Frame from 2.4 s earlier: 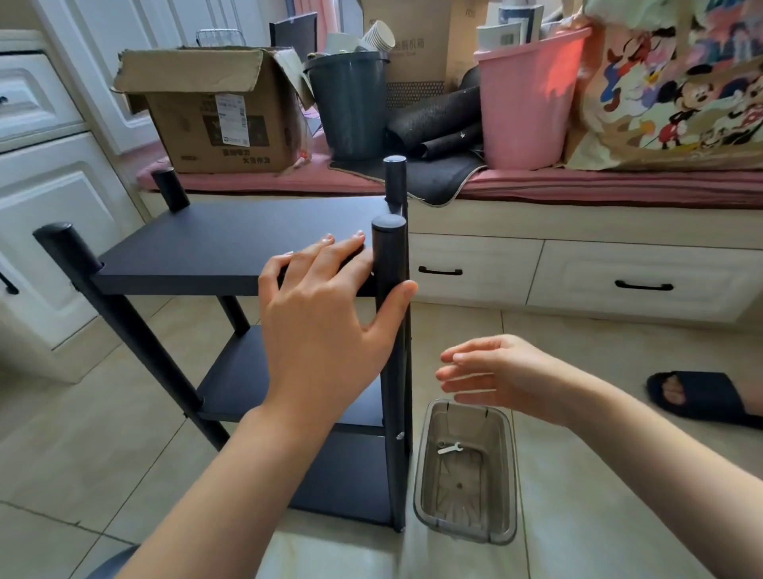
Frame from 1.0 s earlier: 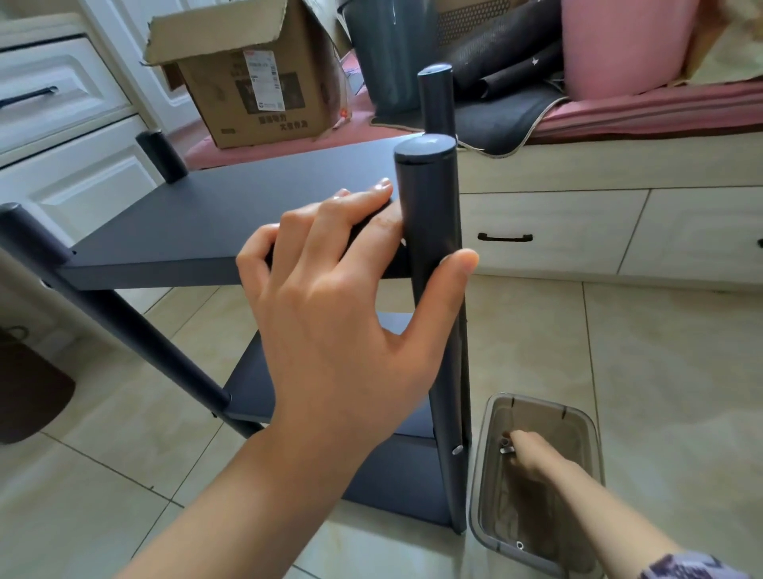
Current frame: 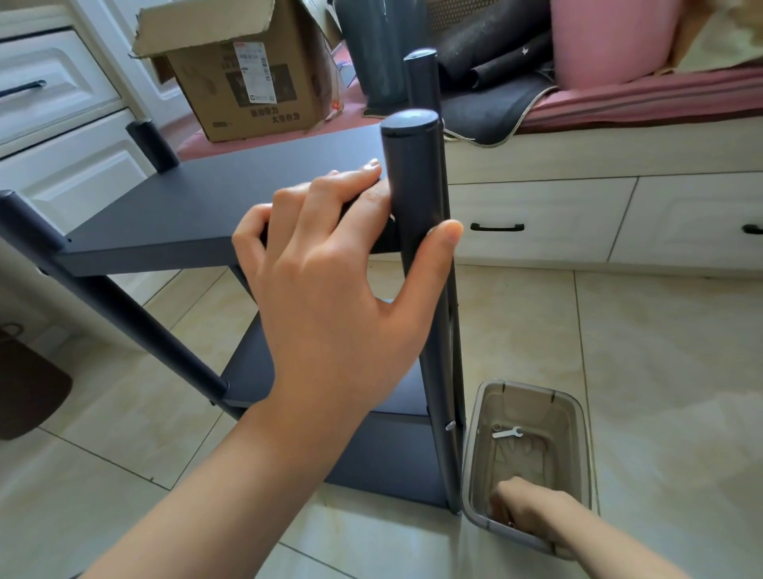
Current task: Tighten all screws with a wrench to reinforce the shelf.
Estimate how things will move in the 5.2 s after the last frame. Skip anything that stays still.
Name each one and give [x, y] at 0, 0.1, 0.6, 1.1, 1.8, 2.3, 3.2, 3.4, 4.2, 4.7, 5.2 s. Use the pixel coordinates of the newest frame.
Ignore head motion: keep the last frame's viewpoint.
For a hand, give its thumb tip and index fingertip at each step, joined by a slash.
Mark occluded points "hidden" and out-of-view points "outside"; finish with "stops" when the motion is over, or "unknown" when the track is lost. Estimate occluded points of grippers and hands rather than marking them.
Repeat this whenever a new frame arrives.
black three-tier shelf: [387, 388] [387, 388] [387, 388] [257, 379] [183, 381] outside [14, 446] [57, 425] [266, 422] [301, 450] [298, 384]
left hand: [442, 209]/[400, 199] [440, 207]/[401, 198] [445, 213]/[406, 192] [447, 216]/[403, 181] [137, 163]/[158, 163] outside outside outside [119, 439]/[123, 401] [158, 489]/[163, 431] [167, 495]/[161, 397]
right hand: [521, 516]/[515, 529] [520, 514]/[516, 523] [495, 405]/[495, 401] [445, 306]/[429, 320] [288, 259]/[287, 277] [98, 271]/[108, 286] [64, 279]/[59, 295] [89, 270]/[89, 285] [227, 345]/[232, 355] [247, 385]/[255, 392] [246, 404]/[260, 408]

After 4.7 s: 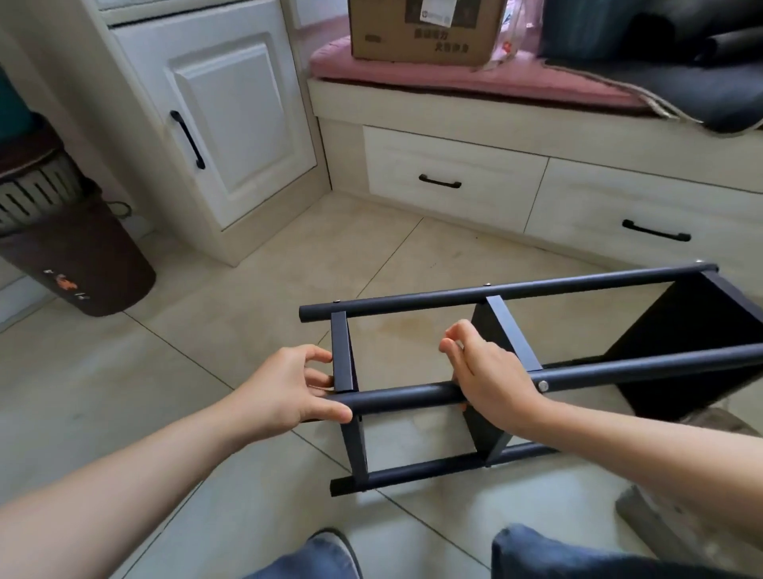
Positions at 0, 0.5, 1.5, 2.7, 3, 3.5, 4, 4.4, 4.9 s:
black three-tier shelf: [495, 424] [496, 352] [498, 366] [472, 344] [476, 362] [482, 370] [484, 363] [481, 352] [480, 351]
left hand: [347, 424]/[333, 361] [359, 434]/[341, 325] [351, 466]/[345, 401] [354, 472]/[350, 337] [353, 470]/[355, 335] [330, 487]/[356, 342] [335, 480]/[361, 350] [334, 480]/[354, 343] [332, 471]/[368, 347]
right hand: [444, 339]/[448, 348] [437, 358]/[445, 365] [415, 370]/[422, 381] [371, 312]/[369, 323] [376, 367]/[369, 364] [384, 383]/[375, 378] [378, 367]/[374, 361] [378, 330]/[377, 339] [380, 325]/[378, 331]

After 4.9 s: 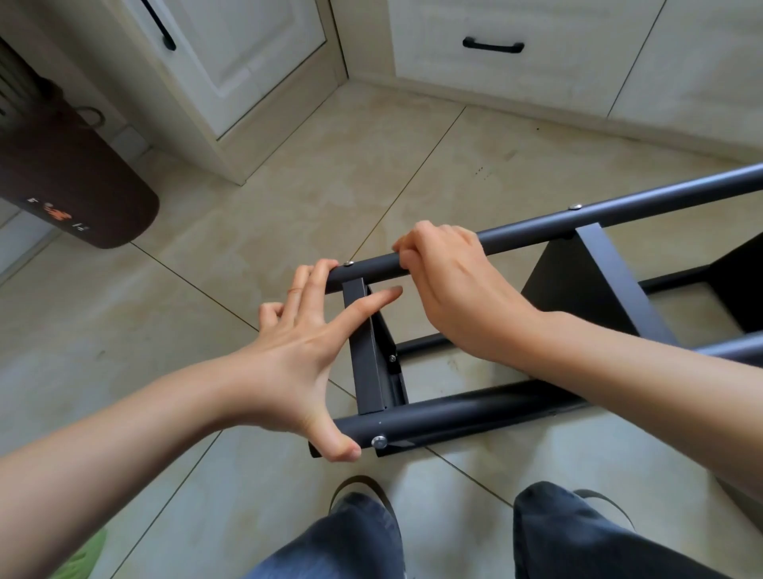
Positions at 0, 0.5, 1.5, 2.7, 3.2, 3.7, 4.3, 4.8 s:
black three-tier shelf: [578, 293] [583, 313] [580, 308] [566, 281] stops
left hand: [353, 462]/[399, 287] [356, 455]/[390, 330] [382, 465]/[380, 342] [378, 464]/[394, 338] [378, 462]/[399, 336] [377, 461]/[385, 342] stops
right hand: [416, 253]/[412, 262] [401, 399]/[397, 388] [371, 455]/[411, 398] [379, 395]/[387, 398] [376, 391]/[384, 391] stops

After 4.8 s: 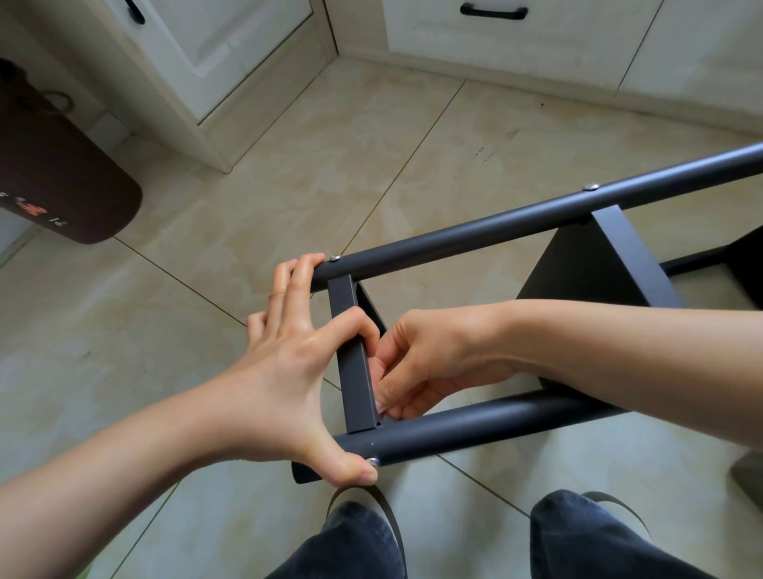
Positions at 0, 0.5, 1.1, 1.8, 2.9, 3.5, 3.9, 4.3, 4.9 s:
left hand: [370, 491]/[375, 353] [369, 491]/[374, 357] [368, 489]/[369, 260] [368, 492]/[368, 262] [369, 490]/[373, 267] stops
right hand: [374, 405]/[373, 405] [377, 408]/[377, 409] [373, 410]/[386, 421] [373, 409]/[388, 421] [378, 412]/[390, 421] [374, 409]/[393, 423] [379, 412]/[391, 422] stops

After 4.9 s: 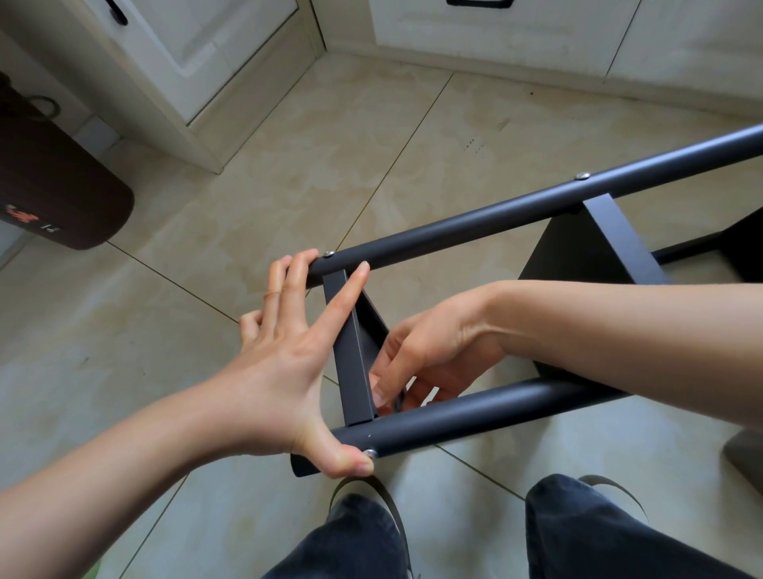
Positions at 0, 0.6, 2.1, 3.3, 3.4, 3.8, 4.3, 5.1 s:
black three-tier shelf: [578, 259] [580, 261] [602, 292] [566, 261] [569, 257] [545, 254] [532, 353] hidden
silver screw: [370, 454] [370, 453] [364, 512] [283, 453] stops
left hand: [366, 479]/[363, 261] [367, 478]/[364, 260] [366, 468]/[369, 262] [386, 375]/[377, 368] [383, 373]/[380, 375] [350, 387]/[338, 403] [249, 342]/[231, 265] unknown
right hand: [376, 406]/[383, 413] [372, 404]/[389, 410] [422, 399]/[469, 412] [476, 355]/[483, 332] [478, 356]/[483, 332] [456, 342]/[456, 326] [433, 305]/[477, 258] unknown

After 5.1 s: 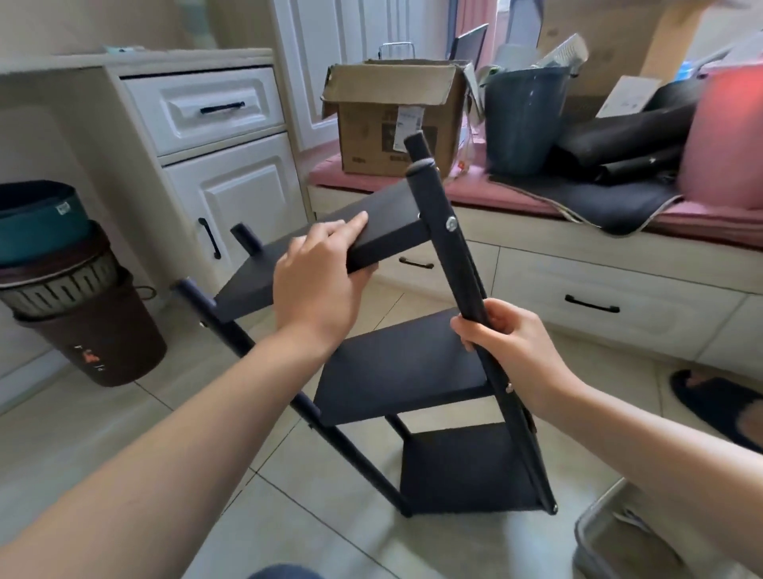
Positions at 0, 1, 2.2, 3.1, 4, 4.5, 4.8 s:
black three-tier shelf: [405, 364] [469, 381] [505, 395] stops
translucent plastic container: [638, 540] [638, 540] [666, 561] [637, 552] stops
small silver wrench: [629, 521] [629, 521] hidden [603, 513] hidden hidden [602, 511]
left hand: [369, 255]/[359, 205] [463, 284]/[491, 235] [551, 290]/[558, 255] [581, 305]/[597, 266] [572, 310]/[594, 268] [568, 311]/[593, 267] [565, 320]/[588, 271]
right hand: [451, 322]/[460, 331] [541, 360]/[543, 377] [606, 500]/[632, 518] [617, 532]/[603, 532] [594, 515]/[594, 520] [589, 517]/[585, 527] [610, 534]/[604, 542]

